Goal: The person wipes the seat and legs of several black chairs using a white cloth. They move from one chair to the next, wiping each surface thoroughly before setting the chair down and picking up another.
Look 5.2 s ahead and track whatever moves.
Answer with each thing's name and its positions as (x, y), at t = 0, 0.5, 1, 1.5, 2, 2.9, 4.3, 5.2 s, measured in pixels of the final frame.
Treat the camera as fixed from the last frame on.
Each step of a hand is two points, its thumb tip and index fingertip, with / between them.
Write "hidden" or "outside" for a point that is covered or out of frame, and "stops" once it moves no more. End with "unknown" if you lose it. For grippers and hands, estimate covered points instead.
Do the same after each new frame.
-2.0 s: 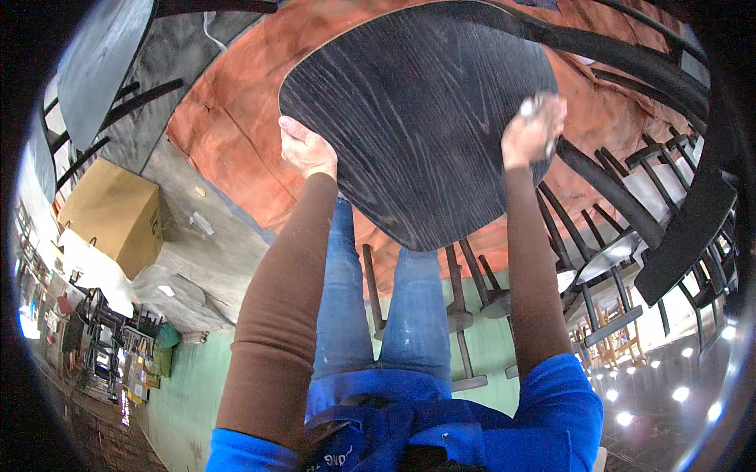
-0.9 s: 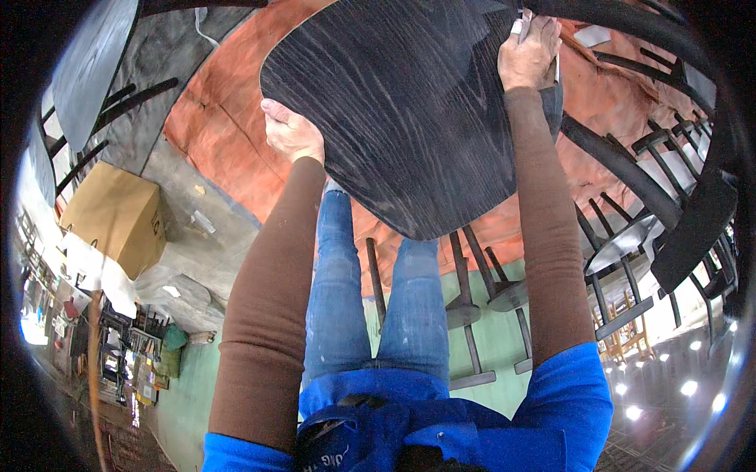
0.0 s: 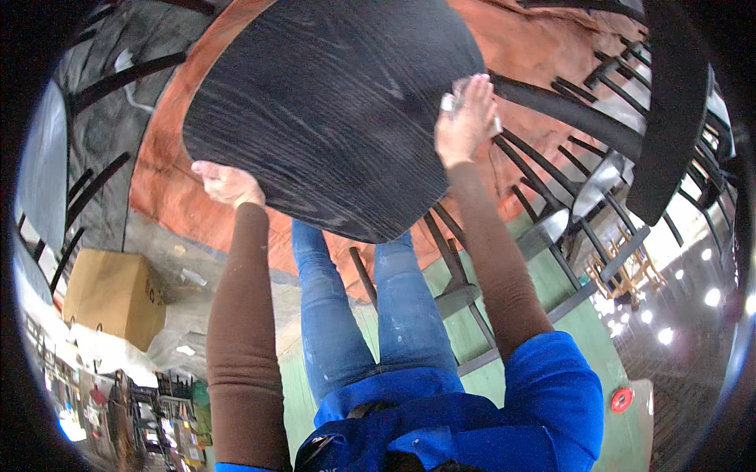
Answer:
white folded cloth: (468, 106) (412, 118) (233, 57) (323, 140) (391, 228) (466, 241) (515, 284) (353, 343)
black wooden chair with matte seat: (340, 112) (341, 107) (346, 111) (336, 125) (352, 104) (352, 104) (281, 232) (238, 293)
left hand: (192, 164)/(213, 164) (184, 166)/(205, 164) (185, 161)/(204, 163) (188, 162)/(206, 146) (211, 206)/(234, 190) (182, 183)/(198, 168) (179, 316)/(151, 300) unknown
right hand: (439, 90)/(475, 69) (376, 117)/(408, 80) (235, 74)/(242, 27) (305, 162)/(295, 121) (365, 236)/(358, 208) (454, 240)/(456, 225) (531, 285)/(530, 272) (367, 342)/(333, 342)

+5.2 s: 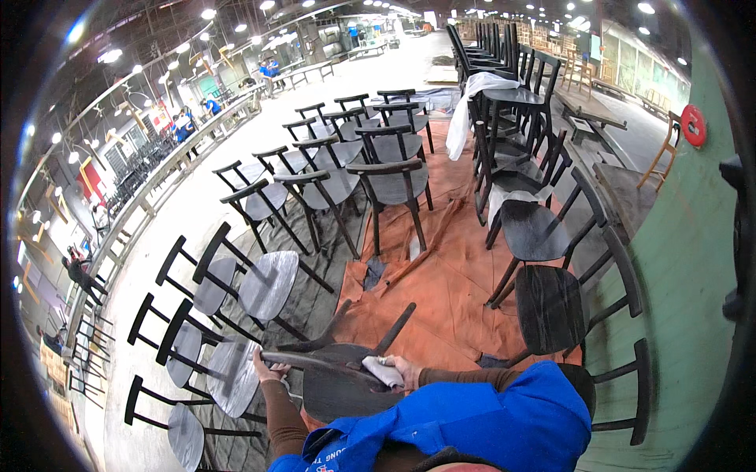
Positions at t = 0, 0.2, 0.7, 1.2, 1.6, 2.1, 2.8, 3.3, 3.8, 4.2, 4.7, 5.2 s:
white folded cloth: (383, 372) (383, 375) (403, 366) (344, 385) (327, 428) (326, 381) hidden hidden (348, 340) (377, 324) (418, 313) (417, 282)
black wooden chair with matte seat: (340, 378) (340, 379) (356, 411) (353, 459) outside outside outside stops
left hand: (254, 344)/(259, 348) (253, 351)/(263, 352) (272, 425)/(278, 426) outside outside outside (307, 453)/(314, 453) (392, 471)/outside (329, 377)/(328, 372) (366, 326)/(363, 320) (415, 316)/(413, 309) (355, 240)/(354, 241)
right hand: (380, 360)/(367, 365) (379, 364)/(369, 368) (400, 358)/(389, 369) (335, 383)/(337, 393) (313, 427)/(321, 435) (313, 375)/(314, 383) (390, 333)/(389, 342) (347, 344)/(348, 351) (340, 346)/(338, 352) (376, 304)/(369, 315) (419, 296)/(417, 294) (415, 277)/(414, 279)

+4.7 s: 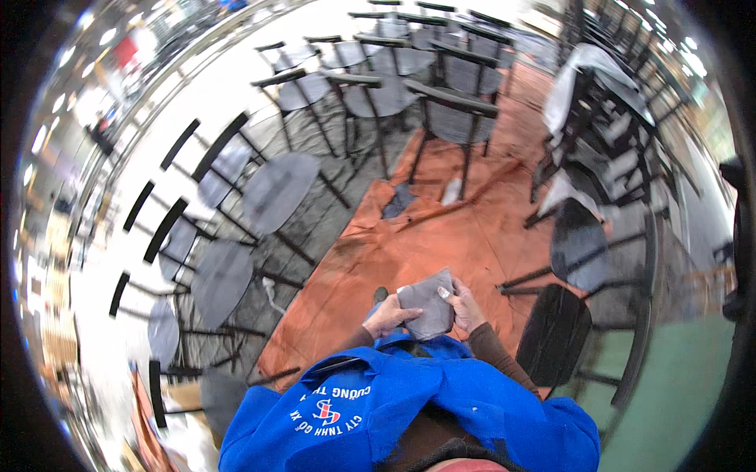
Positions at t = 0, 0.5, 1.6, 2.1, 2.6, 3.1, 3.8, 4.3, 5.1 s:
white folded cloth: (428, 306) (441, 262) (561, 440) (568, 468) hidden hidden hidden (565, 440) (541, 435)
black wooden chair with dark seat: (513, 429) (513, 429) (513, 429) (513, 429) (513, 429) (513, 429) (513, 429) (486, 408) (465, 412)
left hand: (423, 311)/(424, 297) (387, 184)/(386, 185) (467, 301)/(467, 302) (459, 297)/(457, 297) (243, 356)/(236, 356) (287, 398)/(281, 396) (357, 362)/(358, 354) (317, 389)/(316, 387) (359, 403)/(357, 397)
right hand: (437, 289)/(436, 279) (442, 257)/(440, 254) (567, 436)/(562, 435) (566, 465)/(567, 469) (600, 382)/(609, 381) (588, 395)/(600, 393) (572, 445)/(593, 439) (563, 439)/(575, 439) (536, 434)/(543, 432)

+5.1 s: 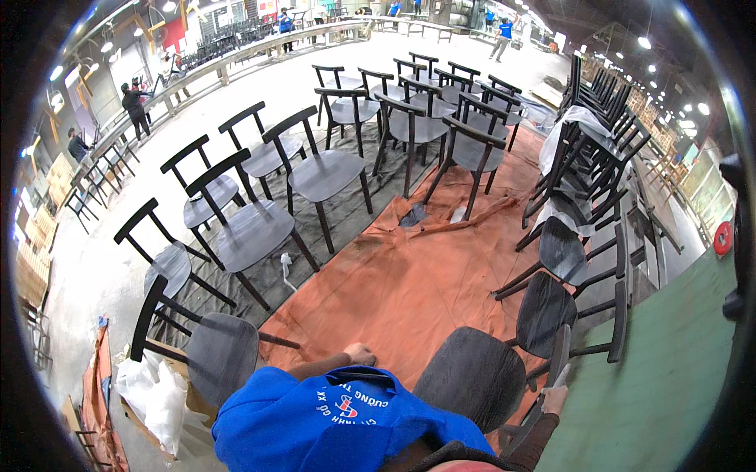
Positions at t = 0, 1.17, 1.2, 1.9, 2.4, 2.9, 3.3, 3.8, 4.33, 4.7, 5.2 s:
white folded cloth: (548, 395) (524, 426) (527, 430) hidden hidden (523, 458) (462, 327) (420, 252) (407, 231) (422, 261) (342, 207)
black wooden chair with dark seat: (472, 378) (464, 395) (466, 395) (471, 414) (432, 394) (362, 359) (326, 327) (336, 310) (336, 307) (322, 316) (328, 312)
left hand: (374, 356)/(370, 356) (500, 365)/(507, 352) (504, 369)/(509, 355) (501, 415)/(507, 399) (487, 364)/(474, 362) (396, 301)/(391, 312) (289, 275)/(294, 287) (264, 280)/(273, 293) (273, 268)/(263, 261) (248, 289)/(237, 285) (274, 276)/(261, 270)
right hand: (543, 394)/(549, 393) (505, 428)/(523, 403) (509, 436)/(526, 411) (541, 448)/(556, 440) outside (511, 460)/(535, 449) (470, 322)/(470, 303) (422, 246)/(412, 239) (410, 227)/(404, 228) (419, 258)/(416, 259) (348, 217)/(337, 204)

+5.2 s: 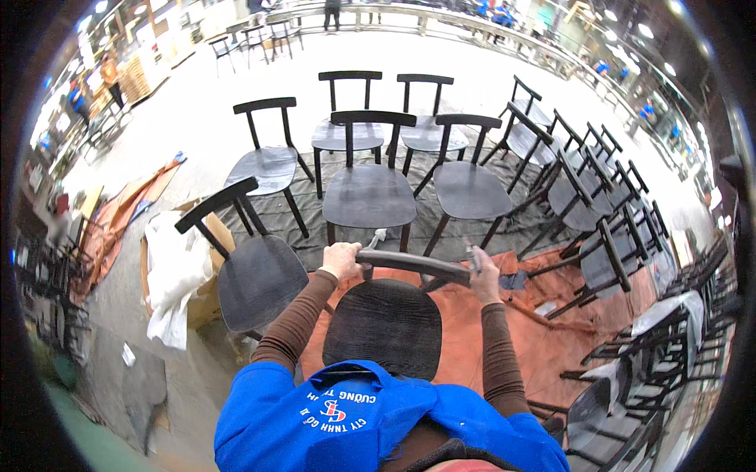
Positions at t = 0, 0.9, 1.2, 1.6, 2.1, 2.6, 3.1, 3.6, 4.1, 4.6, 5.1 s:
white folded cloth: (472, 256) (407, 343) (405, 358) (397, 338) (395, 355) (375, 358) (370, 361) (387, 359) (386, 358) (371, 356) (379, 357)
black wooden chair with dark seat: (384, 324) (360, 370) (356, 386) (350, 388) (338, 388) (335, 387) (336, 385) (338, 384) (339, 384) (349, 377) (356, 376)
left hand: (364, 267)/(356, 252) (340, 356)/(324, 337) (334, 400)/(333, 369) (324, 425)/(334, 392) (332, 436)/(337, 401) (332, 439)/(339, 405) (330, 440)/(338, 406) (331, 443)/(339, 408) (329, 441)/(339, 407) (325, 439)/(337, 403) (320, 442)/(336, 405)
right hand: (471, 269)/(471, 250) (418, 353)/(406, 333) (408, 369)/(394, 350) (408, 349)/(390, 331) (397, 359)/(382, 348) (389, 364)/(366, 356) (388, 365)/(366, 356) (397, 367)/(375, 355) (393, 367)/(376, 351) (391, 366)/(375, 351) (383, 365)/(372, 352)

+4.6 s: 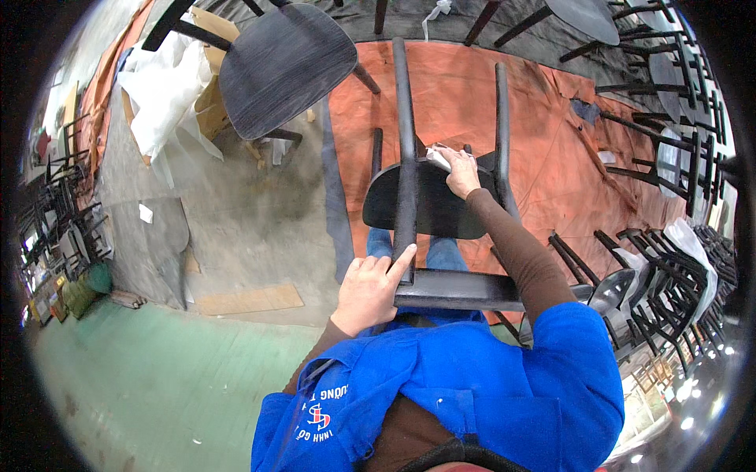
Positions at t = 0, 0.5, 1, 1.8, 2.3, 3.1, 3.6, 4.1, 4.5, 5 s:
white folded cloth: (441, 157) (452, 161) (460, 163) (460, 165) (457, 160) (455, 162) (463, 161) (434, 161) (556, 143) (511, 226)
black wooden chair with dark seat: (430, 201) (439, 198) (439, 199) (445, 207) (446, 212) (441, 205) (442, 201) (448, 206) (469, 218) (519, 232)
left hand: (390, 294)/(413, 245) (384, 298)/(411, 247) (385, 295)/(410, 247) (381, 292)/(408, 246) (377, 289)/(403, 244) (382, 292)/(407, 245) (385, 291)/(409, 242) (374, 287)/(402, 241) (378, 258)/(397, 210) (524, 205)/(567, 187)
right hand: (465, 175)/(448, 152) (455, 172)/(443, 153) (459, 168)/(457, 158) (459, 176)/(446, 157) (453, 168)/(443, 154) (445, 171)/(441, 160) (461, 170)/(453, 158) (442, 168)/(438, 160) (546, 165)/(545, 151) (514, 220)/(503, 219)

